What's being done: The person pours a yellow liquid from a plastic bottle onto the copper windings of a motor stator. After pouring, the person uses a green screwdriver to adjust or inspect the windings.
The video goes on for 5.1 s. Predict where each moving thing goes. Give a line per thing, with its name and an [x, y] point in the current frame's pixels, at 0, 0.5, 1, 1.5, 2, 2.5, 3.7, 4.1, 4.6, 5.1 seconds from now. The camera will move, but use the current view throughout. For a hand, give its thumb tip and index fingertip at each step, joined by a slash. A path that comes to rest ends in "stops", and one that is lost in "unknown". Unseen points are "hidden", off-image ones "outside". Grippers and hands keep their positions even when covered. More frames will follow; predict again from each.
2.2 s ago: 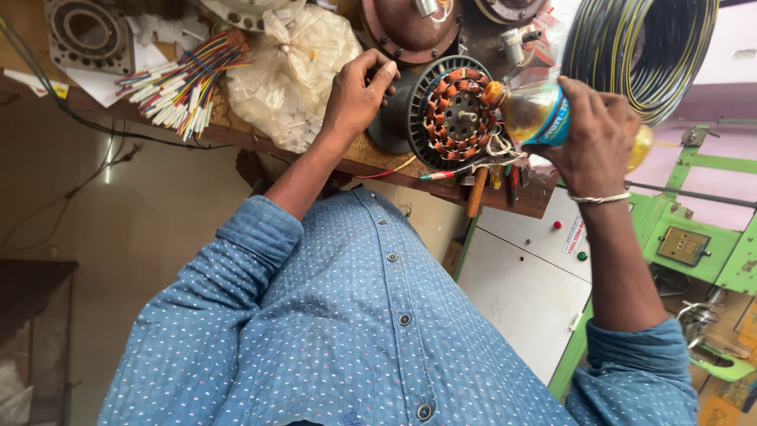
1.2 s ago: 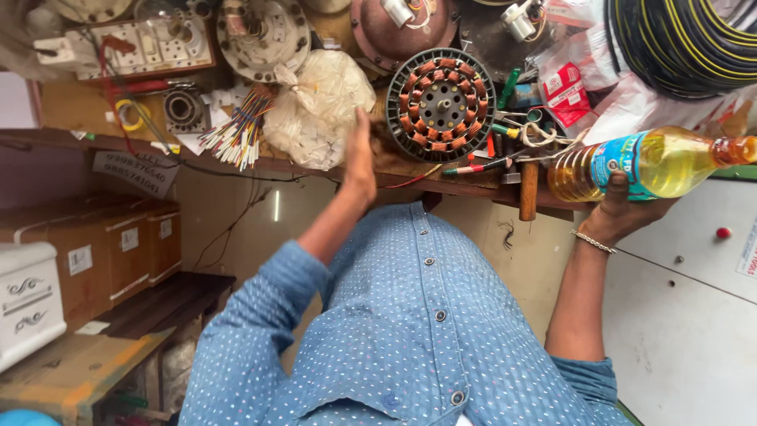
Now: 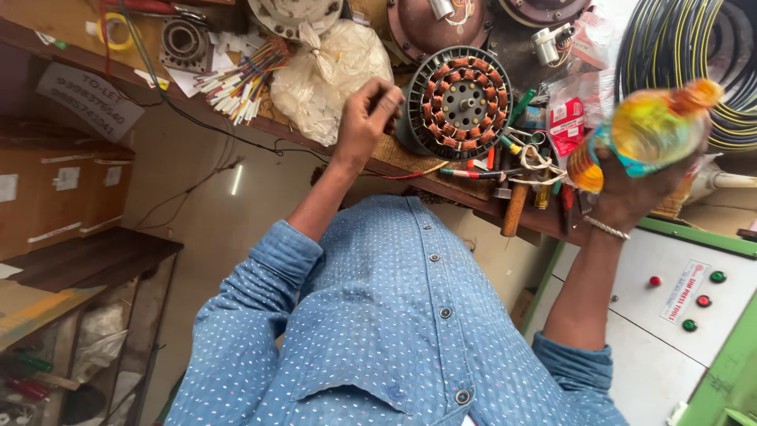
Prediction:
plastic bottle of yellow liquid with blue label: [633, 140] [569, 58] [541, 50] [542, 56] [555, 55] [572, 68] [581, 131] [573, 147] [569, 154] [556, 148]
left hand: [394, 90]/[397, 104] [394, 169]/[390, 162] [362, 173]/[360, 170] [358, 169]/[358, 169] [360, 167]/[360, 169] [360, 165]/[360, 168] [362, 167]/[360, 170] [364, 163]/[363, 172] stops
right hand: [594, 147]/[695, 120] [558, 95]/[545, 40] [538, 93]/[507, 47] [533, 107]/[505, 47] [534, 101]/[524, 43] [536, 107]/[541, 45] [546, 165]/[565, 98] [535, 175]/[555, 114] [535, 182]/[552, 125] [530, 174]/[537, 121]

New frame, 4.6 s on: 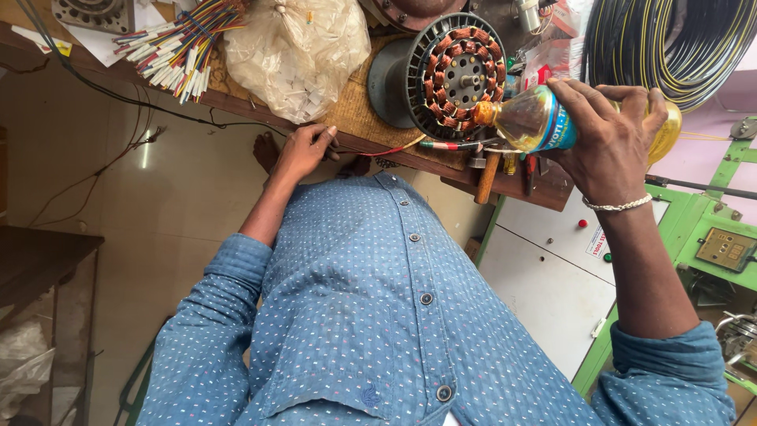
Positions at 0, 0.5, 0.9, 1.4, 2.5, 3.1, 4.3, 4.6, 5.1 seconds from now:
plastic bottle of yellow liquid with blue label: [570, 121] [558, 114] [563, 117] [580, 112] [597, 85] [594, 86] [598, 69] [595, 61] [596, 58]
right hand: [533, 150]/[555, 90] [527, 142]/[541, 86] [537, 143]/[545, 90] [549, 137]/[561, 87] [556, 107]/[582, 57] [548, 120]/[580, 55] [549, 111]/[580, 31] [550, 102]/[574, 23] [552, 106]/[575, 12]

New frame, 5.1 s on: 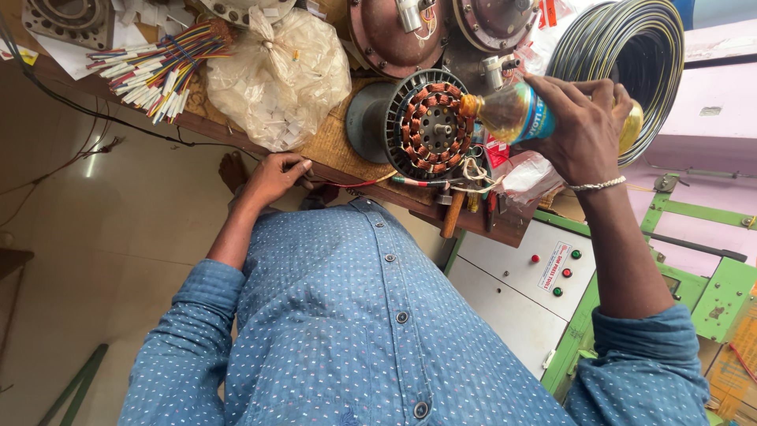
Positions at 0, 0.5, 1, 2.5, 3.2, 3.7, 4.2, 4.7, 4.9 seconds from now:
plastic bottle of yellow liquid with blue label: [544, 114] [532, 110] [532, 111] [485, 229] [519, 102] [484, 86] [485, 103] [479, 114] [476, 112]
left hand: [309, 163]/[309, 169] [310, 163]/[310, 169] [309, 164]/[310, 170] [307, 199]/[301, 194] [276, 157]/[278, 167] [282, 165]/[286, 166] [282, 164]/[288, 166] [286, 170]/[292, 169] [286, 172]/[292, 169]
right hand: [509, 151]/[526, 75] [498, 141]/[517, 75] [501, 147]/[518, 76] [480, 237]/[496, 217] [489, 134]/[509, 79] [474, 128]/[455, 67] [467, 139]/[460, 85] [449, 153]/[453, 83] [452, 152]/[454, 86]

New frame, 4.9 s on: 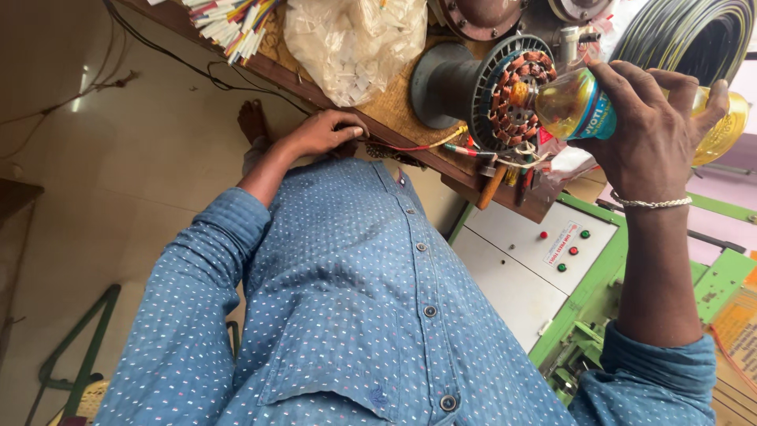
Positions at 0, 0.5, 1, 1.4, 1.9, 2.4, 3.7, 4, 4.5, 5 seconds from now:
plastic bottle of yellow liquid with blue label: [615, 108] [625, 106] [637, 81] [623, 87] [614, 116] [617, 104] [599, 154] [591, 153] [598, 160] [593, 152]
left hand: [360, 133]/[364, 131] [360, 132]/[365, 130] [360, 133]/[365, 132] [359, 132]/[364, 133] [360, 132]/[365, 132] [362, 133]/[368, 132] [356, 127]/[360, 125] [355, 126]/[359, 126] [350, 122]/[354, 124] [345, 122]/[351, 125]
right hand: [569, 145]/[600, 75] [571, 144]/[595, 61] [583, 118]/[611, 52] [577, 130]/[594, 58] [572, 146]/[578, 78] [561, 139]/[581, 61] [558, 171]/[593, 118] [560, 166]/[584, 118] [563, 170]/[595, 123] [574, 168]/[584, 127]

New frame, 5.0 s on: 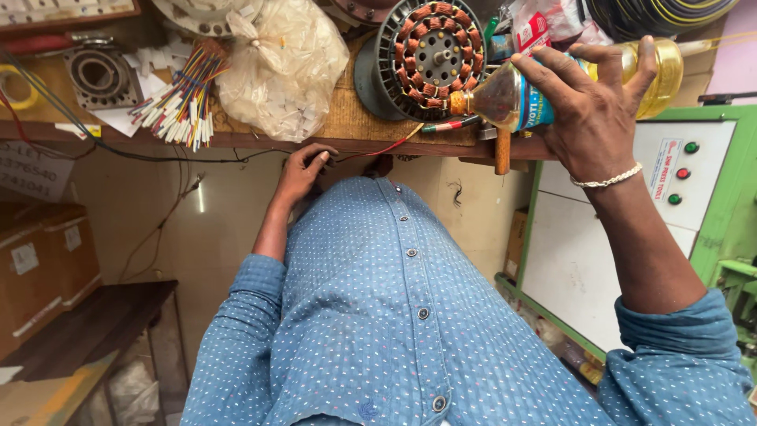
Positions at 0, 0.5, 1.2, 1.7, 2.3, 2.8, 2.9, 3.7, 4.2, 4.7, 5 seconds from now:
plastic bottle of yellow liquid with blue label: [556, 91] [551, 92] [590, 93] [588, 82] [573, 61] [583, 38] [585, 26] [588, 67] outside [664, 124] [642, 132]
left hand: [328, 154]/[335, 154] [330, 155]/[336, 154] [326, 155]/[333, 153] [322, 154]/[329, 153] [322, 155]/[329, 154] [322, 155]/[328, 153] [322, 155]/[328, 153] [312, 146]/[318, 143] [267, 140]/[274, 141] [251, 163]/[248, 162] [285, 169]/[287, 169]
right hand: [547, 115]/[528, 73] [539, 118]/[532, 68] [543, 121]/[549, 72] [551, 100]/[542, 59] [551, 86]/[542, 35] [550, 62]/[546, 7] [553, 58]/outside [526, 113]/[530, 31] [635, 107]/[640, 64] [610, 117]/[658, 139] [592, 137]/[630, 144]

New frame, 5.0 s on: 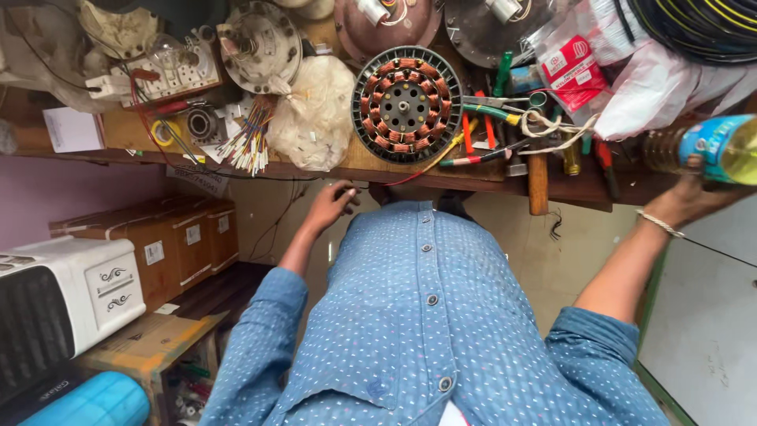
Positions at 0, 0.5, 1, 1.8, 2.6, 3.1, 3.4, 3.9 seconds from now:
plastic bottle of yellow liquid with blue label: [719, 149] [733, 130] stops
green-handled screwdriver: [502, 79] [502, 79] [502, 79] [546, 62] [547, 84] [536, 92] [527, 95] [508, 123]
left hand: [354, 191]/[357, 190] [354, 146]/[360, 139] [392, 93]/[397, 80] [372, 118]/[364, 86] [443, 108]/[427, 57] [448, 107]/[423, 51] [441, 111]/[423, 34] [439, 111]/[421, 24]
right hand: [701, 152]/outside [598, 213]/[594, 207] [658, 204]/[652, 197] [543, 56]/[562, 51] [508, 96]/[557, 75] [498, 102]/[542, 92] [492, 109]/[529, 92] [472, 132]/[488, 120]

